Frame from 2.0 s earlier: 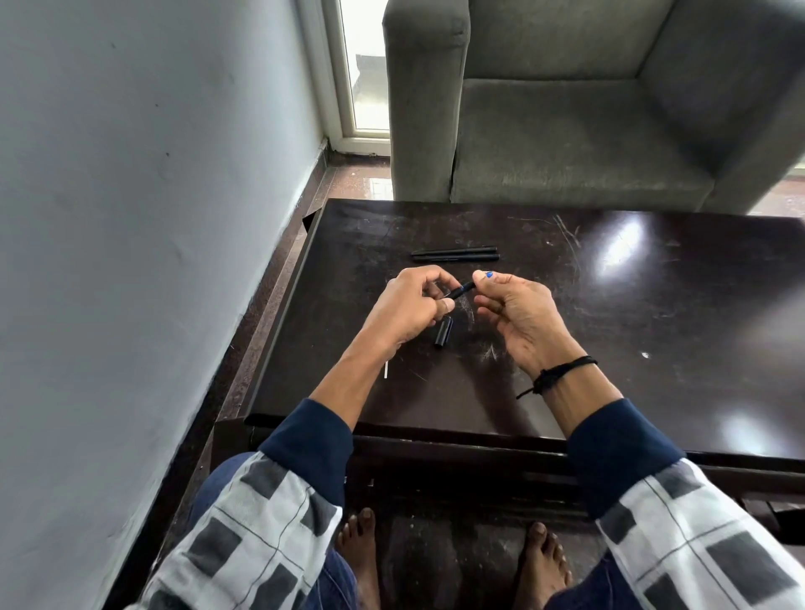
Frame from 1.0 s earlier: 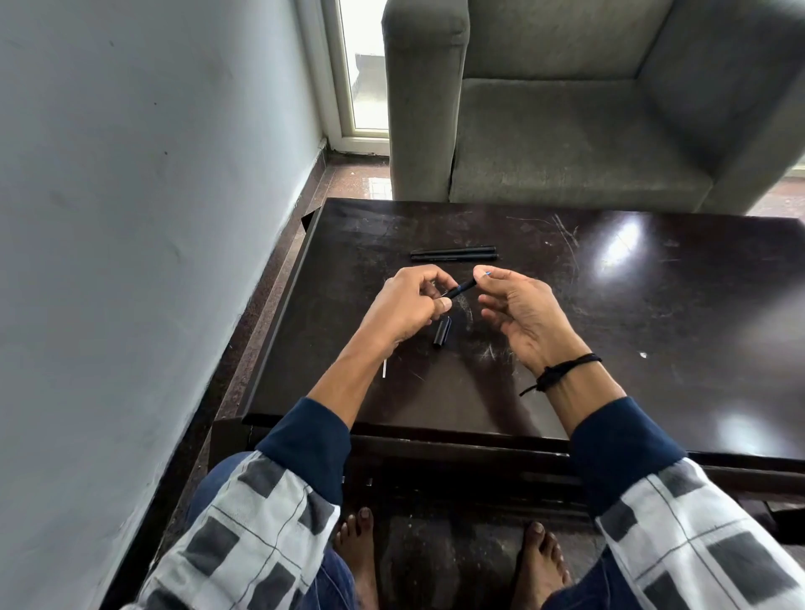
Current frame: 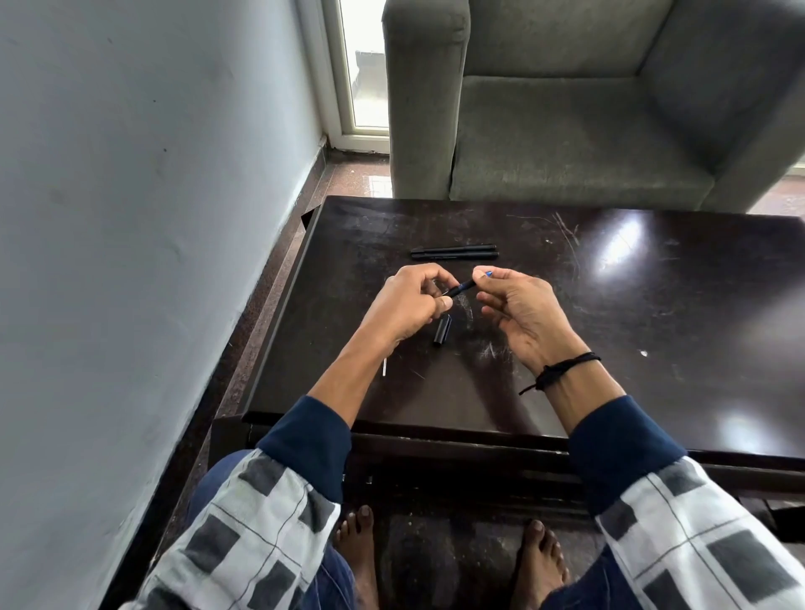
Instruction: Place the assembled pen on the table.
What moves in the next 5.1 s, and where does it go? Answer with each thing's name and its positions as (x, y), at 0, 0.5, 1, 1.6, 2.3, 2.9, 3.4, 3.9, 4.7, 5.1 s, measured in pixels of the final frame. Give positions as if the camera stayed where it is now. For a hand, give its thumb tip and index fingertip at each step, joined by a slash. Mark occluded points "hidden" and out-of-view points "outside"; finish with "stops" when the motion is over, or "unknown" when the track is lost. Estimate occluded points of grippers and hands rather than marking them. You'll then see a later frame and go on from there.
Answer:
pen grip section with blue tip: (473, 283) (476, 281) (476, 281) (474, 283) (476, 282) (474, 285) (478, 282) (481, 280) (508, 268) (507, 283)
right hand: (472, 276)/(475, 271) (473, 281)/(478, 266) (474, 280)/(481, 264) (476, 272)/(485, 264) (478, 267)/(489, 255) (475, 272)/(483, 265) (475, 284)/(481, 263) (475, 284)/(480, 263) (498, 269)/(512, 254) (501, 288)/(514, 264)

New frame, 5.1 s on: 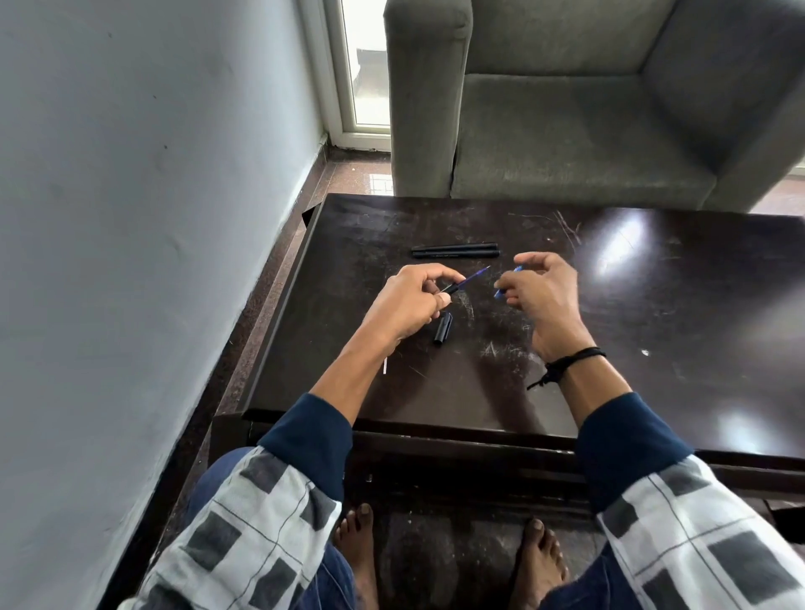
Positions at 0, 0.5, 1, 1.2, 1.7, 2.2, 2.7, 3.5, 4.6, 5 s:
black pen barrel: (449, 291) (442, 284) (448, 287) (450, 289) (450, 288) (440, 280) (439, 279) (385, 267) (391, 296) (396, 305)
pen grip section with blue tip: (508, 282) (489, 316) (489, 330) stops
blue ink refill: (473, 277) (463, 268) (468, 272) (473, 271) (483, 263) (548, 293) (563, 350) (557, 343) stops
dark ink refill with white end: (385, 366) (385, 366) (385, 366) (385, 366) (385, 366) (385, 366) (385, 366) (386, 338) (447, 281) (464, 281)
left hand: (443, 299)/(466, 283) (438, 293)/(459, 271) (440, 296)/(465, 276) (443, 296)/(466, 277) (443, 294)/(465, 277) (434, 287)/(450, 272) (432, 286)/(447, 272) (381, 274)/(395, 262) (402, 300)/(420, 289) (412, 306)/(430, 291)
right hand: (502, 286)/(515, 263) (484, 324)/(491, 294) (478, 291)/(476, 286) (473, 274)/(475, 278) (477, 266)/(482, 270) (546, 289)/(551, 294) (556, 336)/(580, 338) (401, 353)/(382, 346) (452, 279)/(449, 278) (449, 299)/(432, 281)

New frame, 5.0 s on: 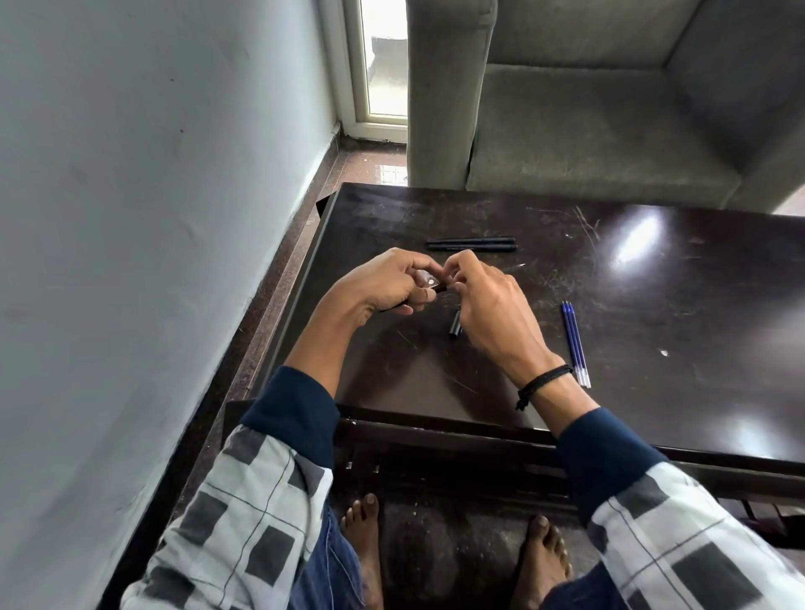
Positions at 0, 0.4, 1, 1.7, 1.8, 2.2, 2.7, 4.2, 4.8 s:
black pen barrel: (413, 297) (413, 298) (426, 300) (424, 287) (424, 287) (429, 293) (429, 294) (441, 293) (425, 267)
pen grip section with blue tip: (508, 325) (508, 325) (508, 325) (508, 325) (508, 325) (505, 306) (487, 293) (461, 299) (460, 288)
dark ink refill with white end: (484, 274) (466, 281) (460, 294) (454, 289) (454, 289) (458, 294) (459, 295) hidden hidden
left hand: (429, 299)/(448, 284) (419, 298)/(441, 289) (427, 308)/(447, 296) (437, 289)/(441, 287) (438, 290)/(441, 287) (443, 297)/(447, 293) (442, 296)/(447, 293) (452, 304)/(459, 292) (447, 285)/(445, 266)
right hand: (466, 292)/(451, 274) (489, 285)/(476, 273) (480, 289)/(467, 288) (502, 295)/(503, 280) (509, 298)/(514, 292) (505, 312)/(500, 297) (491, 289)/(503, 278) (464, 298)/(464, 300) (463, 292)/(457, 290)

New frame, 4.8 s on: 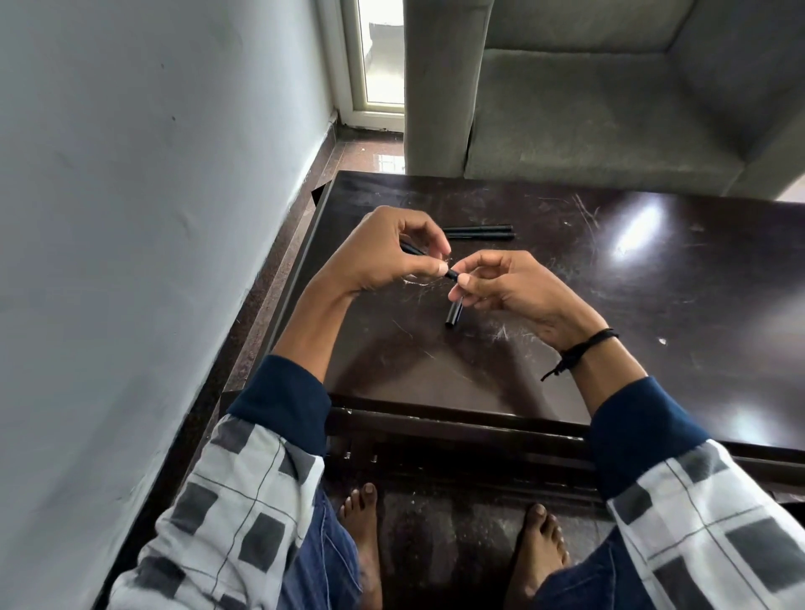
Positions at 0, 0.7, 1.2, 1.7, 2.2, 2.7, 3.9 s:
black pen barrel: (420, 254) (430, 226) (439, 223) (428, 225) stops
pen grip section with blue tip: (455, 275) (464, 261) (466, 263) (453, 269) (455, 269) (455, 268) (454, 263)
left hand: (442, 273)/(441, 254) (452, 248)/(448, 237) (458, 246)/(452, 235) (445, 238)/(439, 232) stops
right hand: (458, 280)/(453, 278) (467, 259)/(469, 262) (456, 277)/(471, 264) (451, 280)/(455, 268) (456, 284)/(456, 269) (460, 279)/(457, 267) (454, 271)/(465, 272)

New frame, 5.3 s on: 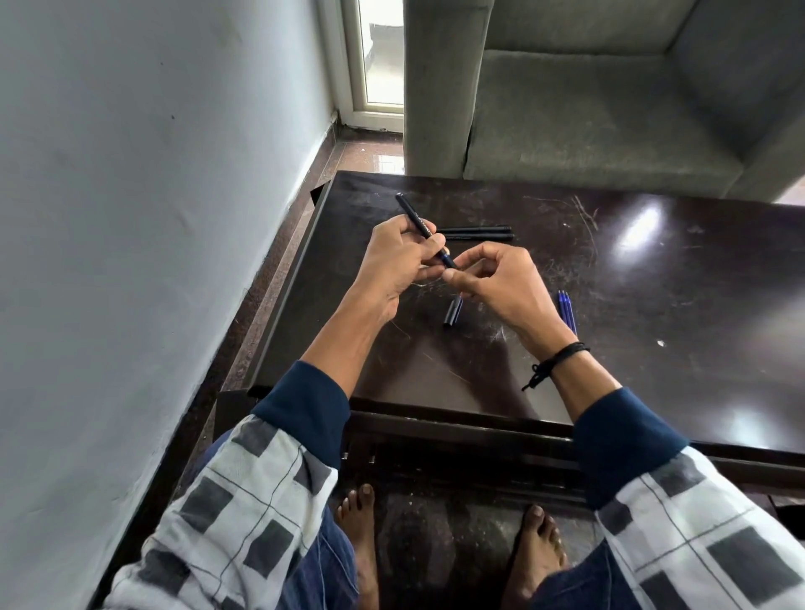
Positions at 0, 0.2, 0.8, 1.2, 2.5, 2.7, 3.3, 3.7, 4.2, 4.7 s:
black pen barrel: (420, 225) (421, 226) (423, 227) (419, 224) (417, 223) (420, 224) (418, 225) (419, 222) (416, 220) (394, 215)
pen grip section with blue tip: (450, 265) (450, 265) (453, 267) (447, 261) (447, 261) (446, 260) (447, 262) (446, 255) (455, 262) (434, 247)
black pen cap: (453, 312) (453, 312) (453, 312) (453, 312) (453, 312) (453, 312) (453, 312) (453, 312) (453, 312) (463, 299)
left hand: (437, 240)/(434, 235) (439, 242)/(435, 237) (439, 244)/(437, 237) (438, 243)/(436, 237) (435, 241)/(434, 235) (437, 242)/(436, 235) (434, 240)/(434, 234) (435, 242)/(435, 235) (431, 230)/(427, 225) (409, 219)/(404, 217)
right hand: (446, 273)/(456, 272) (450, 274)/(457, 276) (444, 275)/(455, 273) (447, 271)/(448, 275) (442, 270)/(452, 278) (452, 264)/(448, 287) (440, 267)/(452, 278) (447, 257)/(450, 286) (462, 244)/(453, 274) (469, 307)/(464, 296)

